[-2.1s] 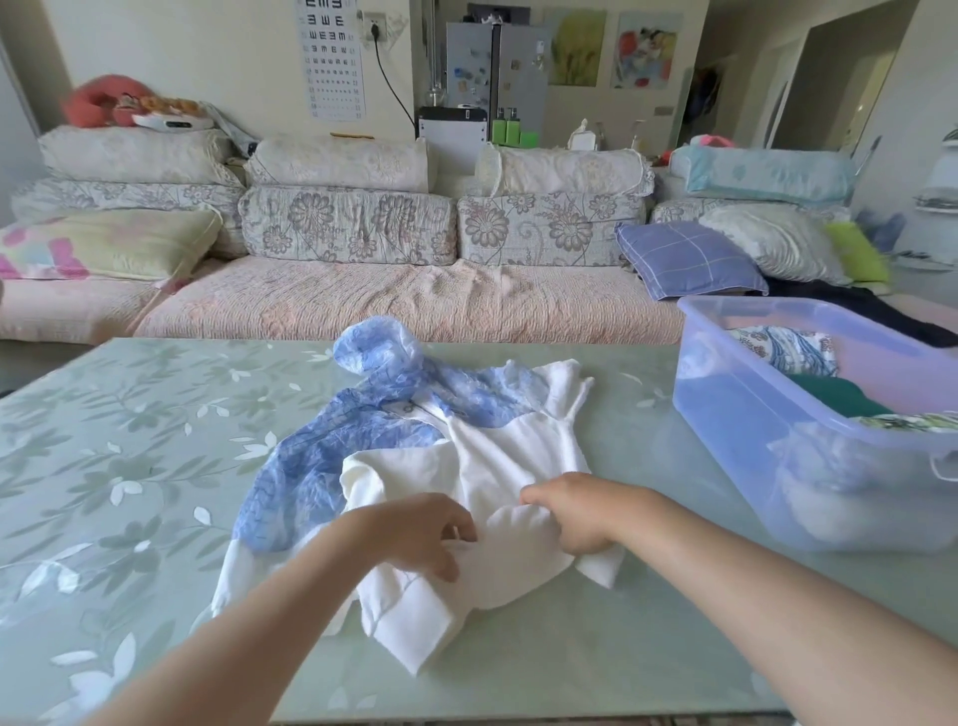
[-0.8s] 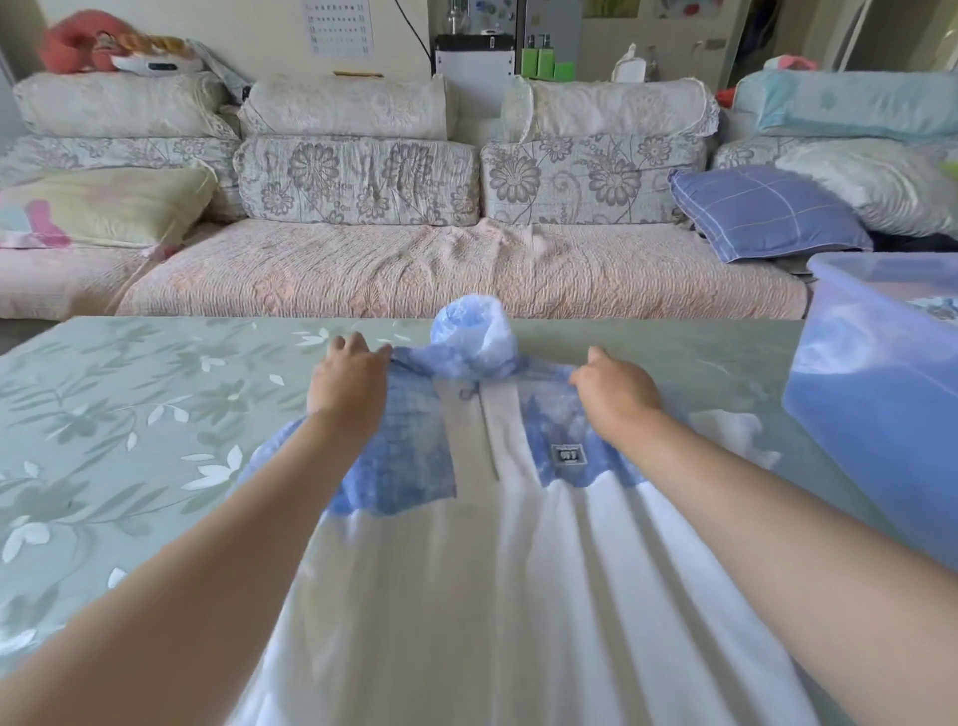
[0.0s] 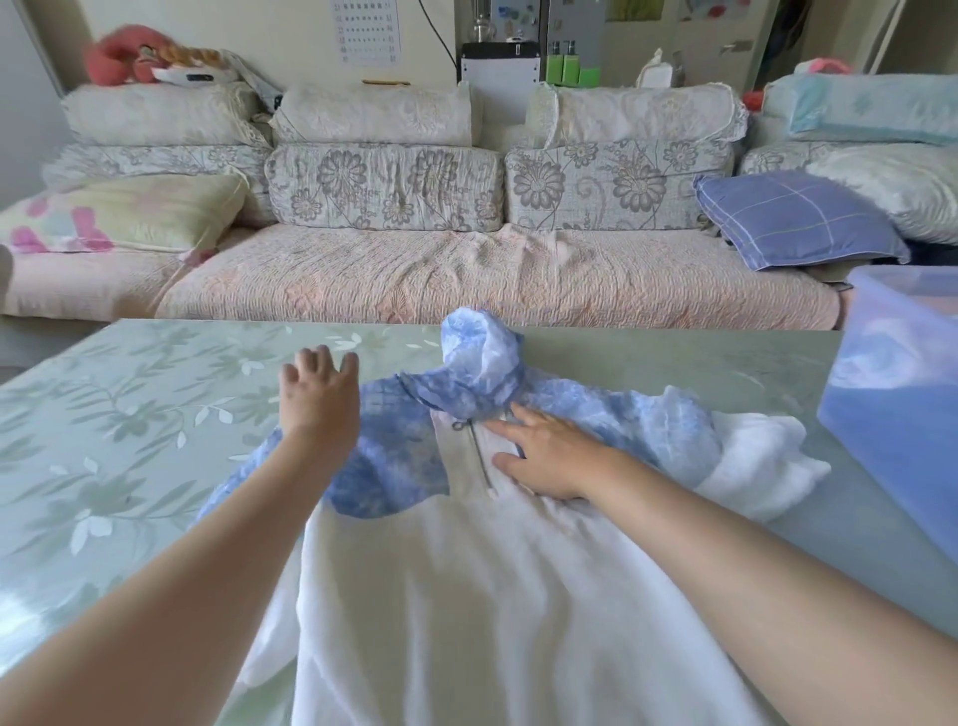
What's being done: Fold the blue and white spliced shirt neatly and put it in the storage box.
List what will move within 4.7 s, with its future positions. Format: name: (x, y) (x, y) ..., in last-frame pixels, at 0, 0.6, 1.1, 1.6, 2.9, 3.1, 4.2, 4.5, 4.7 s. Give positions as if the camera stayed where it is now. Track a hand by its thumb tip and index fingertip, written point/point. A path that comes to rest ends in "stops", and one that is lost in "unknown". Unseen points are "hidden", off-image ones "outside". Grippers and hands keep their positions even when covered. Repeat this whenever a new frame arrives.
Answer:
blue and white hooded shirt: (491, 531) (527, 530) (577, 524) (550, 525) (546, 532) (552, 525) (573, 521) (567, 516) (575, 522)
left hand: (332, 405)/(344, 360) (556, 467)/(546, 427) (608, 447)/(600, 411) (427, 426)/(429, 404) (476, 406)/(473, 387) (502, 407)/(504, 386) (552, 451)/(571, 429) (583, 424)/(593, 389) (555, 376)/(579, 373)
right hand: (494, 455)/(487, 415) (626, 428)/(615, 390) (700, 412)/(683, 390) (572, 438)/(565, 405) (561, 383)/(543, 361) (556, 366)/(538, 343) (609, 427)/(582, 392) (588, 388)/(567, 364) (620, 372)/(609, 319)

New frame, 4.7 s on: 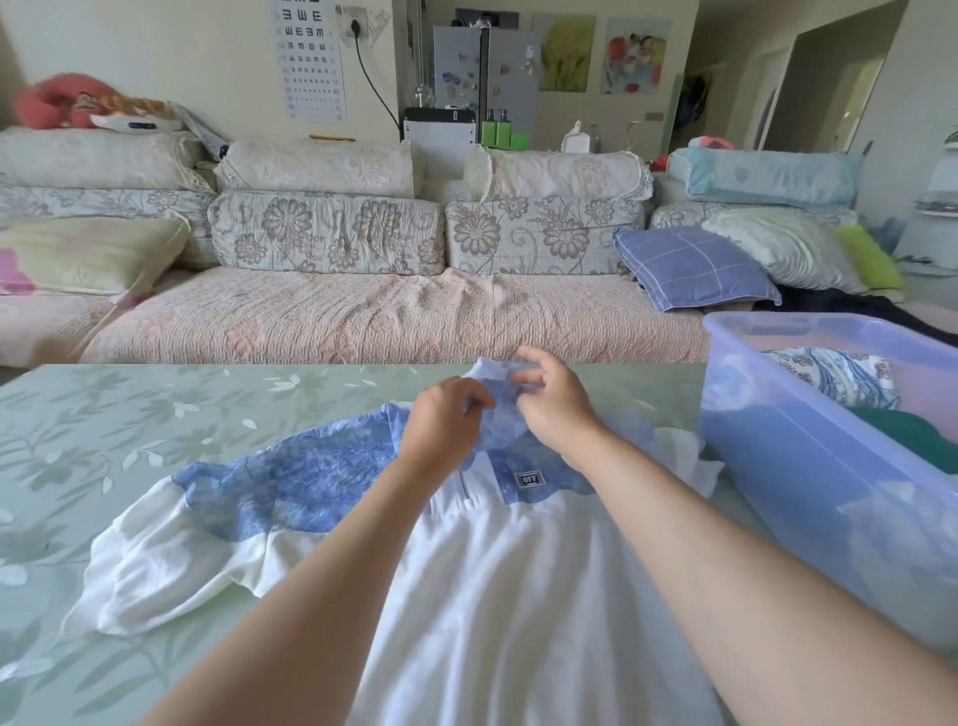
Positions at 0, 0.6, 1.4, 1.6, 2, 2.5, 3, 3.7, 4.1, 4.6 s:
blue and white hooded shirt: (486, 536) (460, 604) (470, 575) (464, 554) (461, 562) (454, 557) (458, 546) (456, 534) (451, 537) (448, 542)
left hand: (470, 406)/(490, 403) (390, 591)/(425, 549) (401, 515)/(413, 501) (390, 476)/(407, 468) (395, 500)/(440, 508) (375, 428)/(377, 397) (341, 423)/(358, 396) (403, 479)/(423, 481) (415, 426)/(419, 403) (420, 453)/(392, 425)
right hand: (524, 401)/(516, 355) (508, 546)/(507, 543) (553, 500)/(526, 483) (535, 480)/(518, 466) (526, 491)/(505, 490) (499, 428)/(497, 384) (492, 428)/(478, 403) (502, 435)/(487, 433) (450, 426)/(449, 407) (459, 444)/(471, 409)

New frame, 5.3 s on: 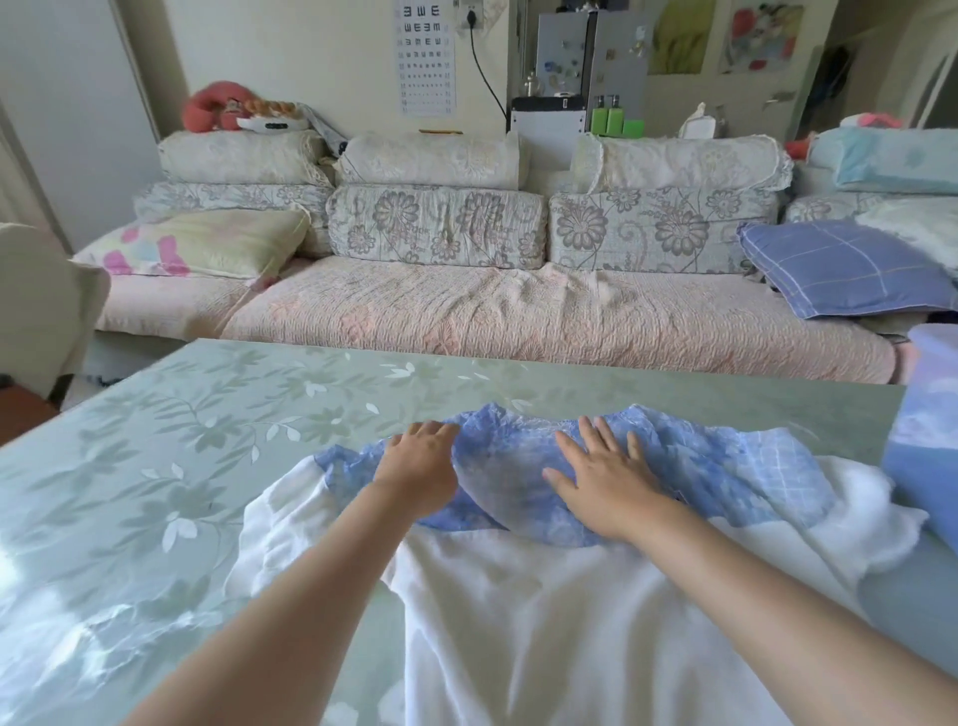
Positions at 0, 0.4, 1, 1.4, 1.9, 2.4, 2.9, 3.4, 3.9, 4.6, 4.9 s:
blue and white hooded shirt: (554, 566) (578, 568) (538, 577) (570, 569) (560, 574) (573, 573) (634, 571) (654, 582) (660, 576) (642, 574) (634, 561)
left hand: (438, 458)/(456, 420) (311, 489)/(296, 472) (347, 414)/(342, 438) (435, 430)/(452, 421) (484, 514)/(471, 453) (506, 477)/(499, 443) (707, 502)/(700, 469) (734, 521)/(722, 473) (655, 419)/(645, 423) (592, 468)/(605, 459) (569, 451)/(596, 434)
right hand: (548, 464)/(558, 425) (368, 509)/(375, 462) (380, 424)/(379, 441) (493, 476)/(496, 467) (514, 458)/(502, 416) (530, 487)/(536, 444) (822, 512)/(791, 473) (861, 521)/(850, 504) (709, 505)/(701, 510) (724, 471)/(705, 438) (694, 469)/(695, 439)

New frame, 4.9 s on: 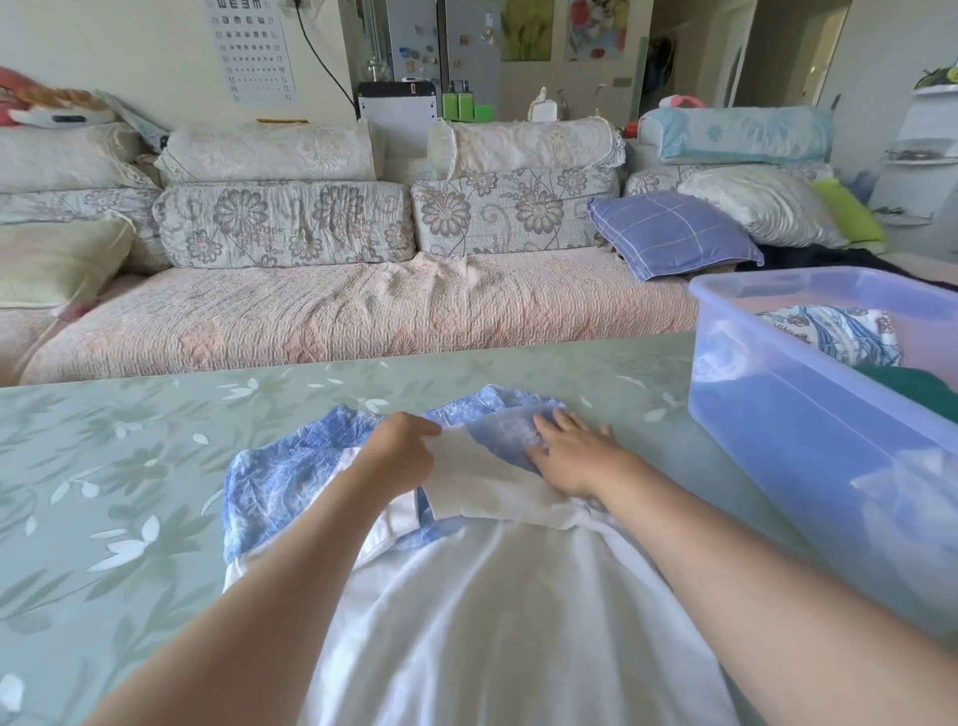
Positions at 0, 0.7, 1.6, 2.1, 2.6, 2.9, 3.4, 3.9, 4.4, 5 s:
blue and white hooded shirt: (486, 542) (478, 553) (442, 543) (426, 556) (434, 547) (472, 529) (485, 529) (488, 516) (488, 520) (496, 556)
left hand: (407, 448)/(438, 425) (411, 451)/(395, 432) (381, 447)/(366, 422) (271, 486)/(249, 483) (334, 449)/(325, 432) (437, 437)/(436, 414) (432, 459)/(419, 417) (407, 418)/(406, 417) (420, 432)/(403, 404) (404, 518)/(409, 481)
right hand: (534, 440)/(537, 410) (501, 456)/(511, 414) (432, 485)/(441, 430) (374, 491)/(346, 460) (373, 482)/(347, 457) (414, 400)/(411, 429) (461, 449)/(455, 382) (427, 426)/(444, 405) (428, 434)/(441, 399) (408, 563)/(412, 499)

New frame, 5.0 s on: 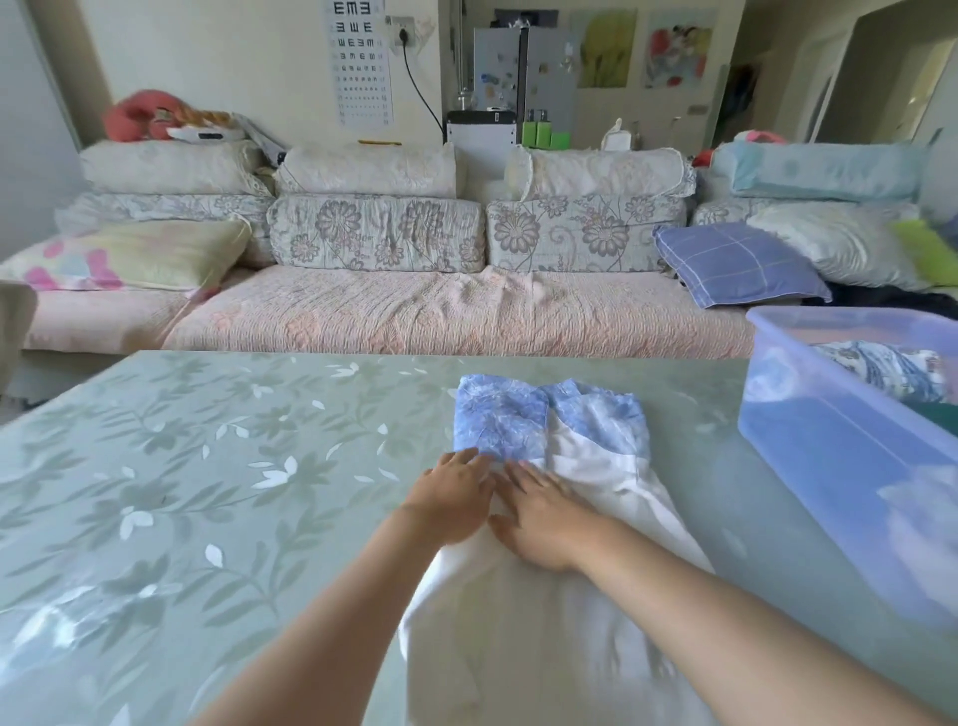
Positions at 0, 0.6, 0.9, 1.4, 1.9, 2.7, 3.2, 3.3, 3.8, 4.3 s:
blue and white hooded shirt: (561, 516) (570, 557) (569, 564) (568, 576) (567, 575) (562, 573) (560, 561) (558, 551) (548, 515) (553, 504)
left hand: (491, 475)/(493, 450) (444, 657)/(424, 585) (433, 601)/(460, 567) (388, 636)/(437, 610) (403, 652)/(406, 611) (501, 648)/(500, 569) (505, 491)/(515, 470) (516, 472)/(522, 447) (505, 426)/(505, 402) (508, 433)/(504, 411)
right hand: (493, 510)/(495, 464) (498, 643)/(501, 629) (489, 718)/(457, 693) (487, 680)/(458, 629) (474, 699)/(445, 653) (527, 631)/(501, 570) (561, 490)/(542, 482) (561, 464)/(545, 456) (531, 422)/(523, 395) (520, 416)/(524, 398)

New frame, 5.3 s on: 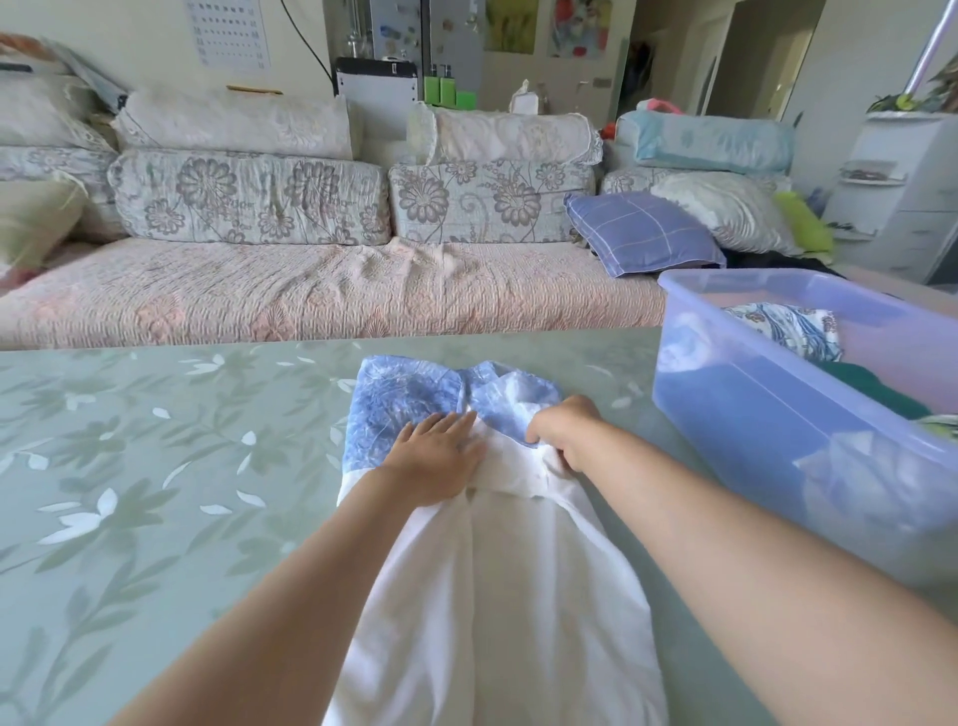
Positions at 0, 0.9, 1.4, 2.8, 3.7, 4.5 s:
blue and white hooded shirt: (479, 524) (428, 516) (425, 509) (430, 578) (398, 622) (389, 608)
left hand: (475, 442)/(473, 406) (358, 415)/(359, 359) (415, 405)/(405, 376) (403, 543)/(424, 525) (364, 652)/(378, 695) outside/(290, 688)
right hand: (530, 439)/(544, 423) (411, 439)/(413, 386) (404, 430)/(426, 405) (473, 591)/(495, 533) outside/(456, 713) outside/(392, 632)

